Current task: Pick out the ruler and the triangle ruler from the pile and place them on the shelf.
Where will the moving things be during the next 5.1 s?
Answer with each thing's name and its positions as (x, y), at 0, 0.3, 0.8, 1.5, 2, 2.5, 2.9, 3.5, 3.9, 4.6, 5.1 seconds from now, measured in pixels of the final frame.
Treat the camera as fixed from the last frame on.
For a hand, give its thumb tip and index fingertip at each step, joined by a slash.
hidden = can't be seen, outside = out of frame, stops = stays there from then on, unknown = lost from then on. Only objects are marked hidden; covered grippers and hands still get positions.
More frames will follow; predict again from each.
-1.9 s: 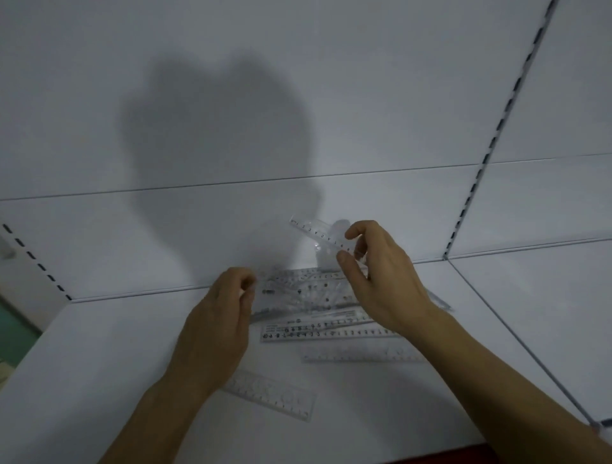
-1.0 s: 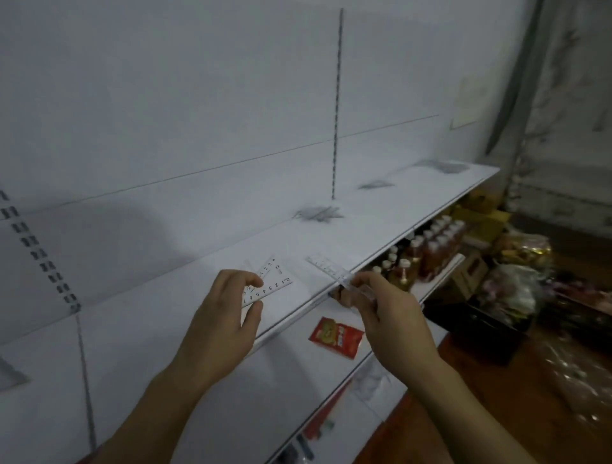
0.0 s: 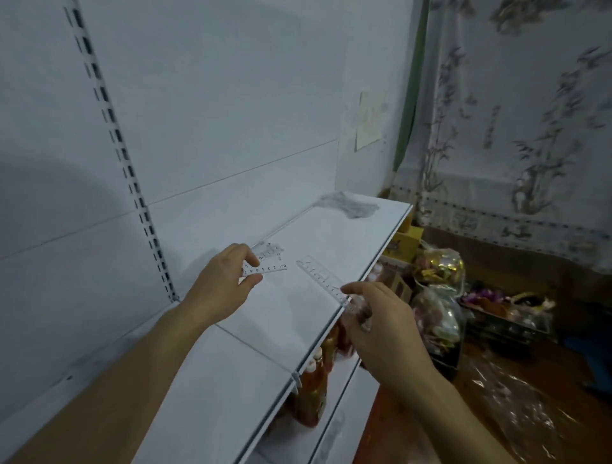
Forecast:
short clear plastic ruler: (328, 283) (314, 254) (310, 225) (345, 198) (345, 196) hidden hidden hidden hidden hidden hidden
clear triangle ruler with black numbers: (263, 263) (264, 247) (262, 253) (254, 257) (254, 257) (254, 257) hidden hidden hidden hidden hidden
left hand: (260, 275)/(257, 267) (261, 254)/(258, 245) (258, 251)/(258, 243) (324, 220)/(319, 217) (324, 221)/(319, 218) (241, 264)/(221, 261) outside unknown
right hand: (344, 312)/(339, 286) (324, 273)/(319, 252) (321, 240)/(316, 226) (351, 200)/(350, 197) (352, 202)/(348, 199) (303, 257)/(281, 236) outside unknown

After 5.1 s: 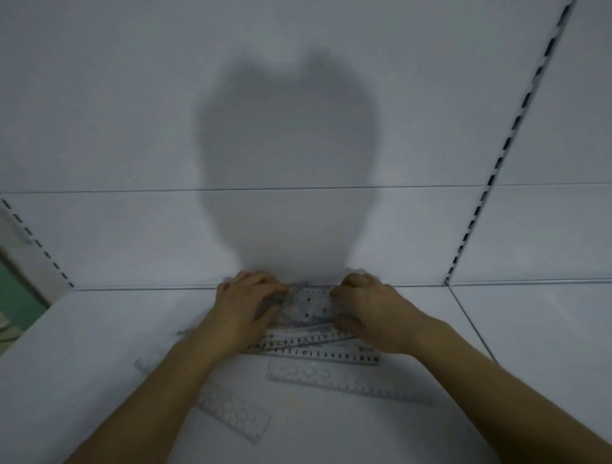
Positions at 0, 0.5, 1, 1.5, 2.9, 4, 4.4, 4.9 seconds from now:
clear plastic straight ruler: hidden (326, 298) (358, 282) (605, 330) outside outside outside hidden
small clear triangle ruler: hidden (284, 307) (281, 276) (485, 309) outside hidden hidden hidden
left hand: (278, 306)/(290, 292) (287, 299)/(284, 298) (269, 274)/(276, 273) (490, 323)/(479, 315) outside outside outside outside
right hand: (336, 321)/(341, 305) (338, 299)/(331, 294) (394, 294)/(391, 300) outside outside outside outside outside

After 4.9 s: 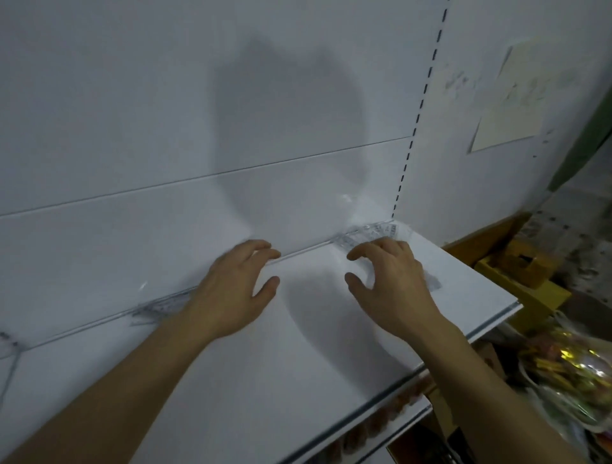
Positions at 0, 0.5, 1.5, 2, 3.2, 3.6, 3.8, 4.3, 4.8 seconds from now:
left hand: (277, 278)/(276, 258) outside unknown
right hand: (343, 273)/(347, 255) outside unknown

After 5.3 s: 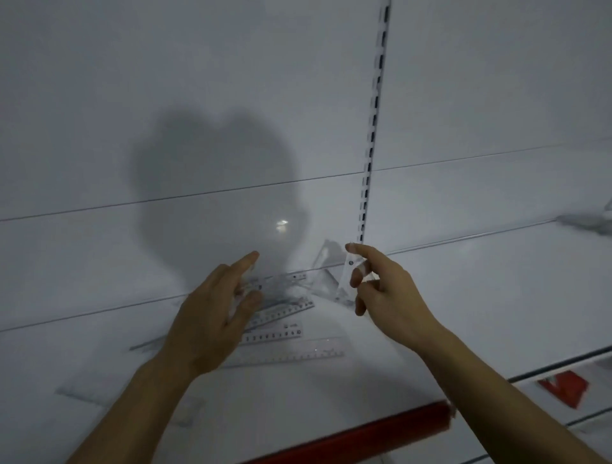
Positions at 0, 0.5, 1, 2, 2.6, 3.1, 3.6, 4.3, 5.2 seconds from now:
clear plastic triangle ruler: (348, 277) (602, 281) outside hidden hidden hidden hidden hidden hidden
small clear triangle ruler: (249, 289) (530, 276) outside outside outside hidden hidden hidden hidden
left hand: (254, 289)/(258, 253) (558, 300)/(525, 254) outside outside outside outside outside/(561, 260) unknown
right hand: (367, 282)/(347, 248) outside outside outside outside outside outside outside (252, 344)/(214, 312)

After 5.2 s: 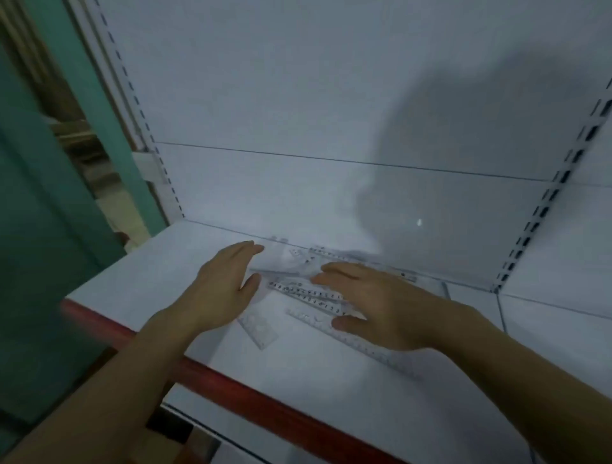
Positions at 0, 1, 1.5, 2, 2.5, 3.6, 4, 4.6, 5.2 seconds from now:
clear plastic triangle ruler: hidden (339, 273) (339, 240) (391, 254) outside hidden outside hidden hidden
small clear triangle ruler: hidden (294, 263) (286, 247) (319, 245) outside outside outside outside outside
left hand: (257, 275)/(258, 246) (292, 263)/(301, 258) (278, 234)/(294, 234) (307, 228)/(319, 234) outside outside outside outside outside
right hand: (329, 314)/(309, 270) (358, 283)/(351, 260) (355, 243)/(346, 237) (399, 281)/(396, 250) outside unknown

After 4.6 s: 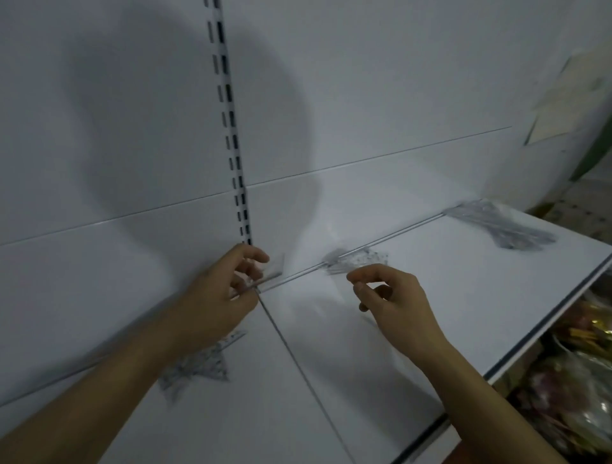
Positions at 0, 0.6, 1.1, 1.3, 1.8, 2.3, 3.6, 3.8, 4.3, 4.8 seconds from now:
small clear triangle ruler: (263, 274) (356, 260) hidden hidden hidden hidden hidden hidden hidden hidden
left hand: (254, 292)/(269, 264) (341, 274)/(354, 257) (89, 409)/(78, 349) outside unknown
right hand: (359, 283)/(349, 279) (431, 266)/(422, 260) (235, 363)/(205, 354) outside unknown

